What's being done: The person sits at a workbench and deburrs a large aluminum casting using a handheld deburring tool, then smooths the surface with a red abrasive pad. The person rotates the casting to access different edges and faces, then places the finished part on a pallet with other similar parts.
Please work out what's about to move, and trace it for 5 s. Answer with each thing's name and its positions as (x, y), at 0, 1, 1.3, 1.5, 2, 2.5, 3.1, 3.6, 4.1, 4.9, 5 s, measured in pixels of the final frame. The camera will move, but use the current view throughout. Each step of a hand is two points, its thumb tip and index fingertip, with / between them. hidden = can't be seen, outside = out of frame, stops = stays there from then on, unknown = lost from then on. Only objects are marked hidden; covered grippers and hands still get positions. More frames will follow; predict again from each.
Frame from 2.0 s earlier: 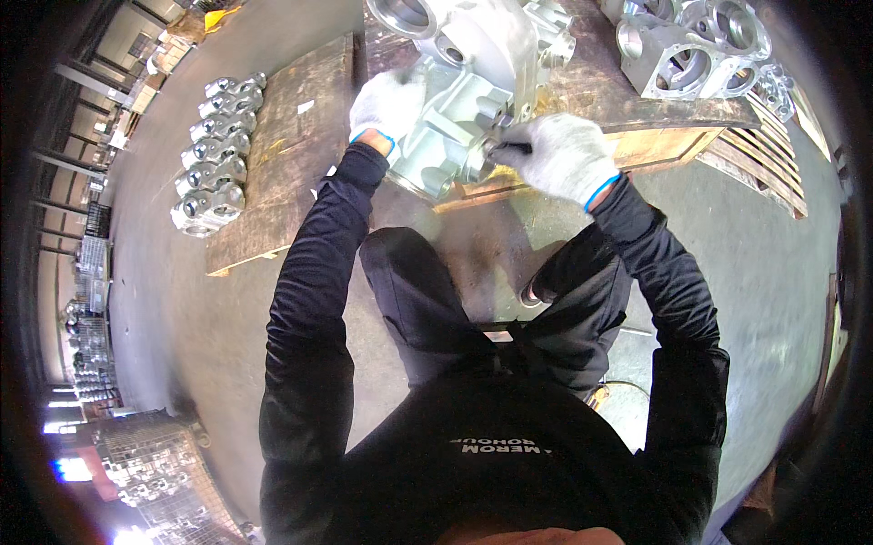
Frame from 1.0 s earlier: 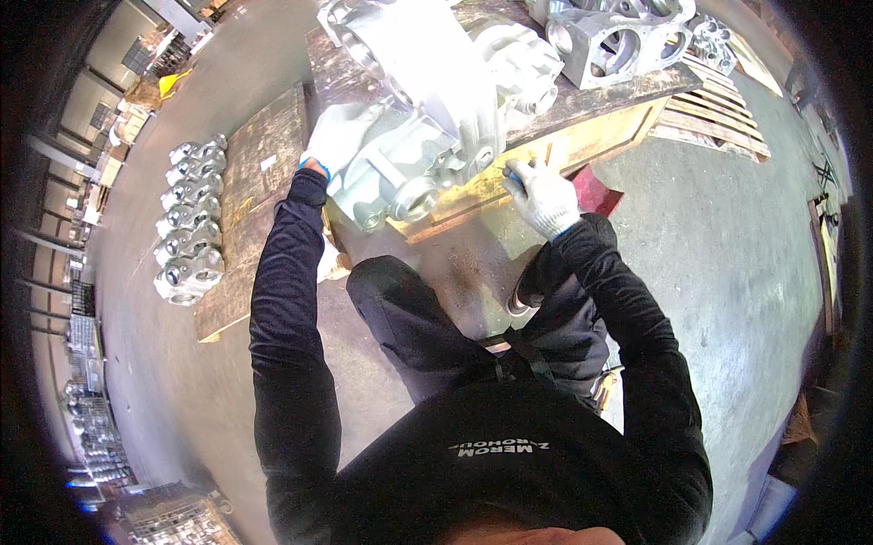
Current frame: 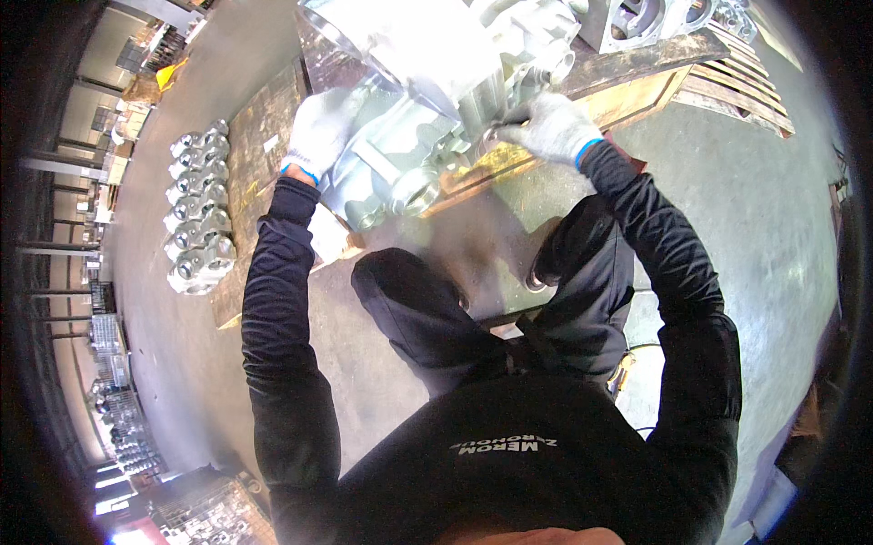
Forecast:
large aluminum casting: (434, 84) (436, 91) (437, 89) (435, 89) (437, 91) (433, 82) (435, 83) (429, 78) (432, 77) (410, 52) (414, 52)
blue and black deburring tool: (510, 125) (533, 132) (520, 153) (499, 153) (523, 146) (511, 144) (583, 77) (580, 56) (574, 94) (576, 52) (577, 98)
left hand: (358, 97)/(357, 100) (360, 104)/(360, 95) (362, 106)/(360, 96) (364, 96)/(351, 92) (362, 106)/(353, 90) (354, 116)/(358, 96) (360, 103)/(352, 99) (360, 99)/(352, 96) (359, 93)/(350, 88) outside outside
right hand: (497, 133)/(510, 125) (513, 121)/(525, 134) (507, 145)/(508, 156) (487, 148)/(489, 165) (516, 148)/(525, 163) (493, 128)/(498, 144) (576, 74)/(579, 62) (567, 60)/(580, 58) (560, 92)/(564, 89) (550, 42)/(560, 59) (552, 85)/(550, 83)

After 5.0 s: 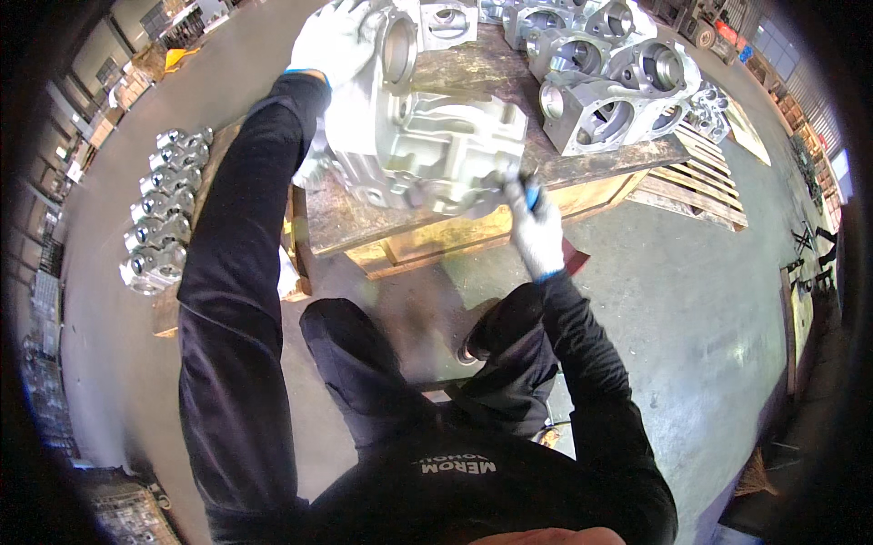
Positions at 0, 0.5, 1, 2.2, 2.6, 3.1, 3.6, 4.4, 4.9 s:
large aluminum casting: (402, 125) (422, 133) (422, 138) (415, 133) (418, 137) (412, 138) (417, 135) (382, 164) (381, 168)
blue and black deburring tool: (531, 195) (521, 199) (487, 251) (509, 225) (499, 225) (477, 247) (499, 231) (467, 257) (464, 258)
left hand: (363, 48)/(350, 33) (390, 56)/(379, 45) (388, 58)/(380, 49) (380, 46)/(370, 33) (373, 51)/(373, 45) (367, 57)/(362, 47) (364, 37)/(375, 20) (350, 43)/(360, 3) (342, 39)/(345, 5)
right hand: (511, 181)/(511, 179) (518, 205)/(523, 190) (475, 249)/(486, 245) (501, 220)/(509, 214) (495, 219)/(505, 208) (473, 244)/(486, 227) (484, 224)/(492, 228) (456, 254)/(465, 245) (458, 250)/(459, 250)

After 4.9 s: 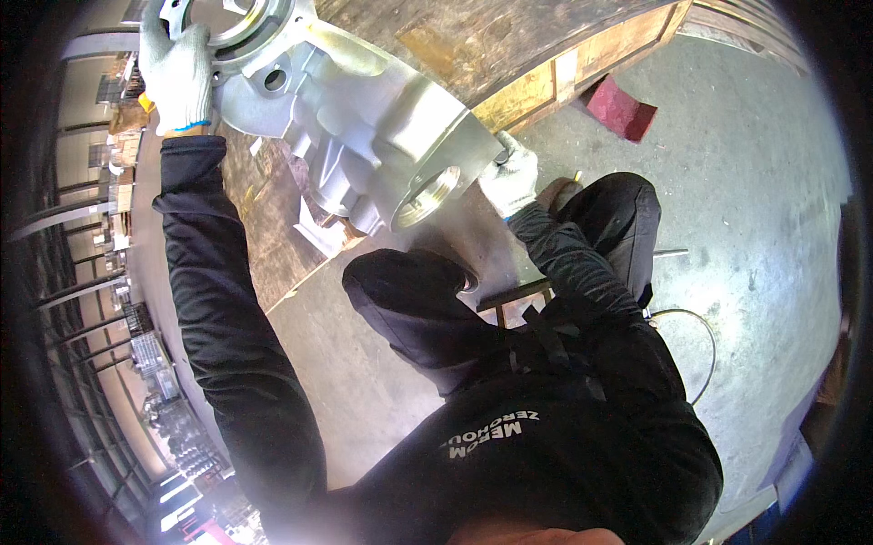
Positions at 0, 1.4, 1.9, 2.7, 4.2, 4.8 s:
large aluminum casting: (338, 106) (359, 88) (357, 92) (361, 104) (360, 86) (328, 124)
blue and black deburring tool: (499, 155) (505, 182) (509, 152) (470, 190) (539, 152) (485, 219)
left hand: (194, 27)/(171, 3) (214, 30)/(202, 2) (210, 29)/(199, 2) (209, 20)/outside (225, 19)/outside (210, 55)/outside
right hand: (488, 149)/(491, 148) (487, 178)/(496, 173) (490, 149)/(494, 134) (445, 185)/(450, 177) (520, 146)/(518, 151) (480, 189)/(470, 188)

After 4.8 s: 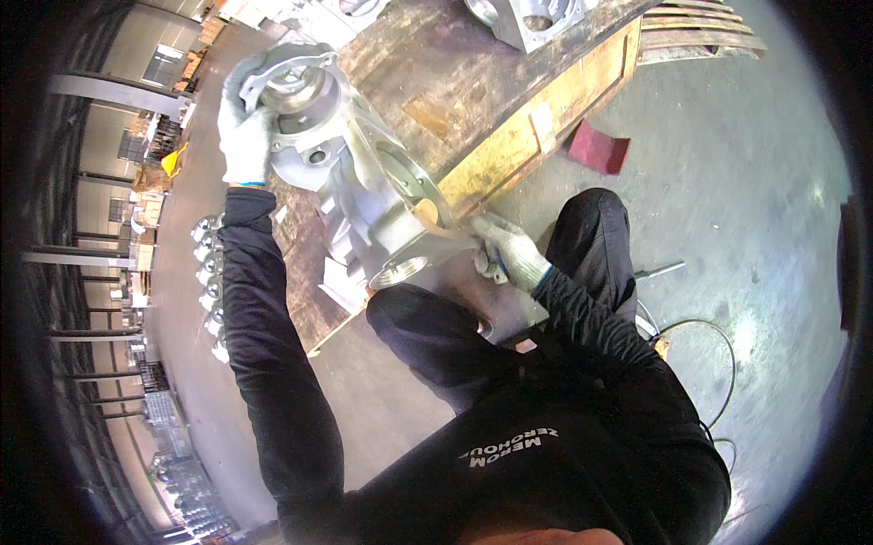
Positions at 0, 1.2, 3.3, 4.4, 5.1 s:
large aluminum casting: (357, 170) (356, 174) (360, 145) (382, 125) (381, 117)
blue and black deburring tool: (483, 245) (448, 199) (509, 153) (405, 48) (327, 49)
left hand: (271, 111)/(256, 57) (263, 80)/(251, 61) (290, 46)/(279, 34) (298, 38)/(285, 16) (277, 40)/(277, 19)
right hand: (475, 219)/(469, 222) (431, 202)/(437, 197) (464, 189)/(472, 173) (379, 65)/(400, 53) (301, 90)/(319, 54)

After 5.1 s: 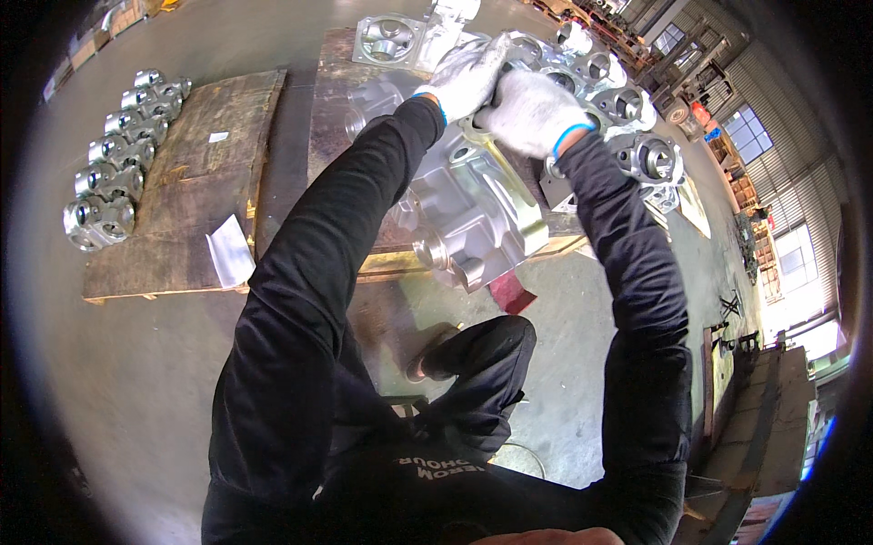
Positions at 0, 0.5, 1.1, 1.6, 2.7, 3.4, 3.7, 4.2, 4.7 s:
large aluminum casting: (471, 177) (468, 173) (463, 173) (456, 176) (425, 174) (380, 180) (363, 183) (429, 184) (462, 153)
blue and black deburring tool: (494, 98) (558, 104) (515, 151) (517, 165) (538, 358) (513, 394) stops
red abrasive pad: (511, 293) (511, 293) (511, 293) (511, 293) (511, 293) (511, 293) (516, 285) (572, 314) (629, 271)
left hand: (492, 55)/(501, 39) (492, 68)/(508, 38) (516, 80)/(509, 53) (518, 85)/(511, 53) (502, 74)/(491, 46) unknown
right hand: (480, 112)/(506, 105) (545, 106)/(546, 104) (504, 155)/(500, 140) (506, 163)/(496, 143) (528, 363)/(534, 354) (501, 364)/(513, 361) (500, 307)/(498, 308) (567, 326)/(573, 323) (650, 308)/(655, 305)

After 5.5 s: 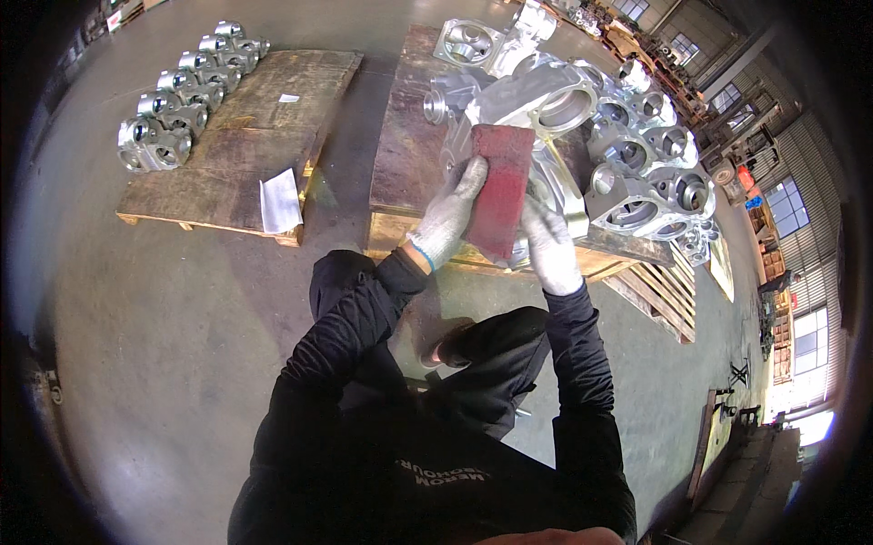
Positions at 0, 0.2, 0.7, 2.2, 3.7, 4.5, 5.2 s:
large aluminum casting: (525, 136) (525, 136) (525, 136) (518, 161) stops
red abrasive pad: (498, 191) (511, 201) (567, 251) (541, 266) (599, 253) (561, 120) (583, 116)
left hand: (476, 160)/(485, 165) (503, 179)/(495, 172) (545, 244)/(550, 230) (567, 209)/(570, 197) (585, 87)/(584, 71) (577, 80)/(577, 68) (574, 73)/(571, 70)
right hand: (523, 205)/(513, 185) (536, 217)/(545, 181) (530, 284)/(578, 241) (504, 281)/(502, 263) (606, 286)/(590, 254) (569, 113)/(551, 106) (603, 121)/(580, 106)

